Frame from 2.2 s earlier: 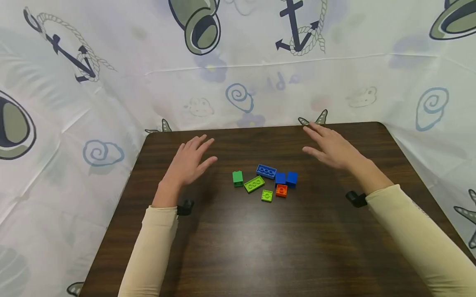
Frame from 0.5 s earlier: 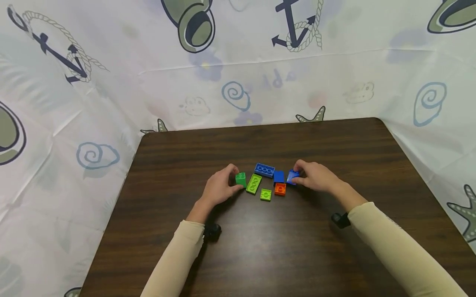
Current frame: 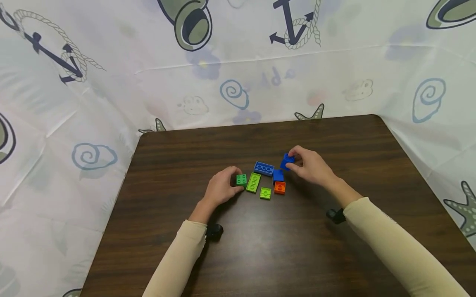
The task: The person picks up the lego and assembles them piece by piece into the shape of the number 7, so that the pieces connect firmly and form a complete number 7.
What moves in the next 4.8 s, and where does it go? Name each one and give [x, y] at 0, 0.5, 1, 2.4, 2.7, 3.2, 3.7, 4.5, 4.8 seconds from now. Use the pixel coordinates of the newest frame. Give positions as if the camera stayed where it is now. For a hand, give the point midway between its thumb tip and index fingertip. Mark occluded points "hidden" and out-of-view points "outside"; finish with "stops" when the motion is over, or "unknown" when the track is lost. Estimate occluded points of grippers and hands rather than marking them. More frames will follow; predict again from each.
dark blue square brick: [288, 161] [256, 169] [243, 175] stops
right hand: [281, 162] [249, 168] [235, 174] [236, 175] [235, 175] [241, 170] [270, 171] [273, 173] [275, 168]

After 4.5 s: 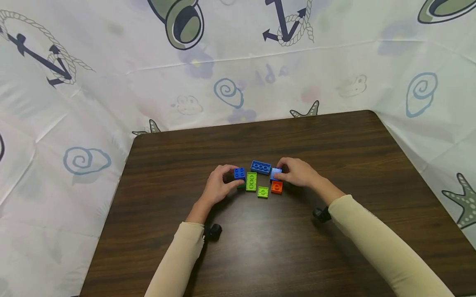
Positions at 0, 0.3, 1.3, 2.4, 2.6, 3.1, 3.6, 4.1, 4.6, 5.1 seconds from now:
dark blue square brick: [276, 174] [277, 170] [241, 165] [238, 171] [237, 171] [239, 170] stops
left hand: [235, 176] [235, 176] [235, 178] [236, 180] [238, 178] [236, 167] stops
right hand: [269, 172] [270, 168] [235, 164] [233, 173] [233, 172] [233, 173] [233, 169] [253, 159] [248, 178] [249, 181]

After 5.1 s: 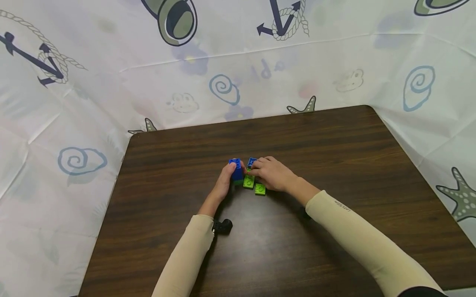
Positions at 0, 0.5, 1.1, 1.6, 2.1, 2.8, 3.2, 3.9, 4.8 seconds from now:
long lime green plate: [249, 181] [251, 182] [258, 165] [257, 156] [244, 150] [228, 164] stops
right hand: [246, 178] [250, 178] [252, 160] [250, 158] [240, 151] [225, 163] stops

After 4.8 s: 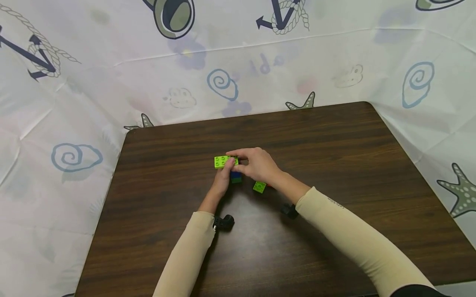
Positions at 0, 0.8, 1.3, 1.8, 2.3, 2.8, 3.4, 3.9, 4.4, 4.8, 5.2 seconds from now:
small lime green square plate: [260, 186] [260, 186] [258, 188] [258, 187] [243, 190] [236, 196] [219, 187] [218, 183] [217, 184] [210, 171] [208, 166]
long light blue brick: [257, 162] [257, 162] [257, 162] [257, 162] [257, 162] [257, 162] [258, 160] [258, 161] [264, 163] [268, 160] [262, 153]
left hand: [230, 159] [231, 161] [226, 158] [197, 167] [238, 191] [232, 195] [207, 179] [214, 184] [215, 182] [206, 170] [202, 166]
right hand: [223, 161] [236, 161] [248, 189] [248, 188] [236, 189] [234, 193] [254, 159] [256, 163] [260, 166] [262, 163] [259, 155]

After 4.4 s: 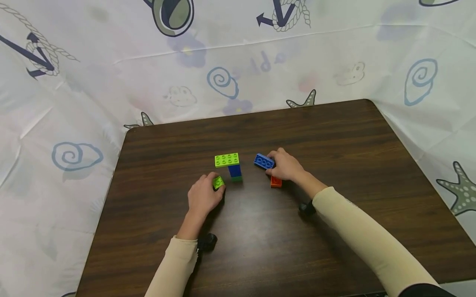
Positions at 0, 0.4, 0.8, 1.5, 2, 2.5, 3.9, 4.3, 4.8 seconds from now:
small lime green square plate: [218, 183] [210, 170] [208, 165] [210, 161] [210, 161] [210, 166] stops
long light blue brick: [264, 162] [269, 159] [262, 152] [249, 143] [223, 149] [214, 157] stops
left hand: [215, 181] [207, 169] [202, 165] [203, 162] [203, 161] [203, 161] [198, 154] stops
right hand: [260, 165] [262, 162] [259, 154] [246, 142] [221, 150] [212, 158] [214, 153] stops

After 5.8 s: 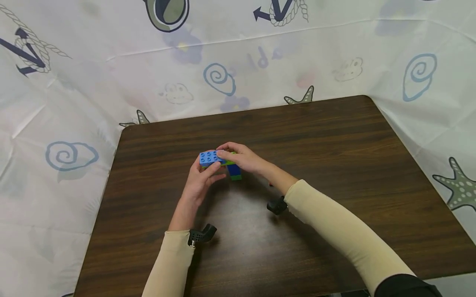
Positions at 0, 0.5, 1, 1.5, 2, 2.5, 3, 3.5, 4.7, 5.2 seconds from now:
dark green square brick: [236, 177] [237, 177] [237, 178] [238, 178] [238, 178] [238, 178] [238, 177] [239, 178] [243, 180] [259, 186]
dark blue square brick: [235, 172] [236, 172] [237, 174] [237, 173] [237, 173] [238, 174] [238, 173] [238, 173] [243, 172] [256, 174]
dark blue square brick: [233, 167] [236, 167] [237, 167] [238, 167] [238, 167] [239, 169] [239, 168] [239, 168] [240, 165] [253, 163]
long lime green plate: [229, 162] [233, 157] [232, 158] [232, 158] [232, 158] [229, 164] [227, 164] [228, 165] [232, 162] [243, 157]
small lime green square plate: [209, 167] [210, 167] [209, 167] [210, 169] [209, 169] [210, 169] [210, 168] [210, 169] [218, 165] [229, 161]
long light blue brick: [211, 158] [214, 157] [214, 157] [215, 159] [215, 159] [214, 159] [214, 159] [214, 159] [220, 155] [232, 153]
orange square brick: [273, 180] [273, 180] [273, 178] [268, 165] [252, 148] [234, 154] [232, 155] [233, 156] [237, 150] [249, 148]
left hand: [209, 156] [220, 162] [225, 160] [225, 161] [226, 160] [226, 161] [225, 160] [225, 161] [204, 161] [214, 158]
right hand: [213, 151] [239, 155] [263, 183] [258, 168] [243, 149] [227, 155] [226, 155] [226, 156] [231, 150] [246, 147]

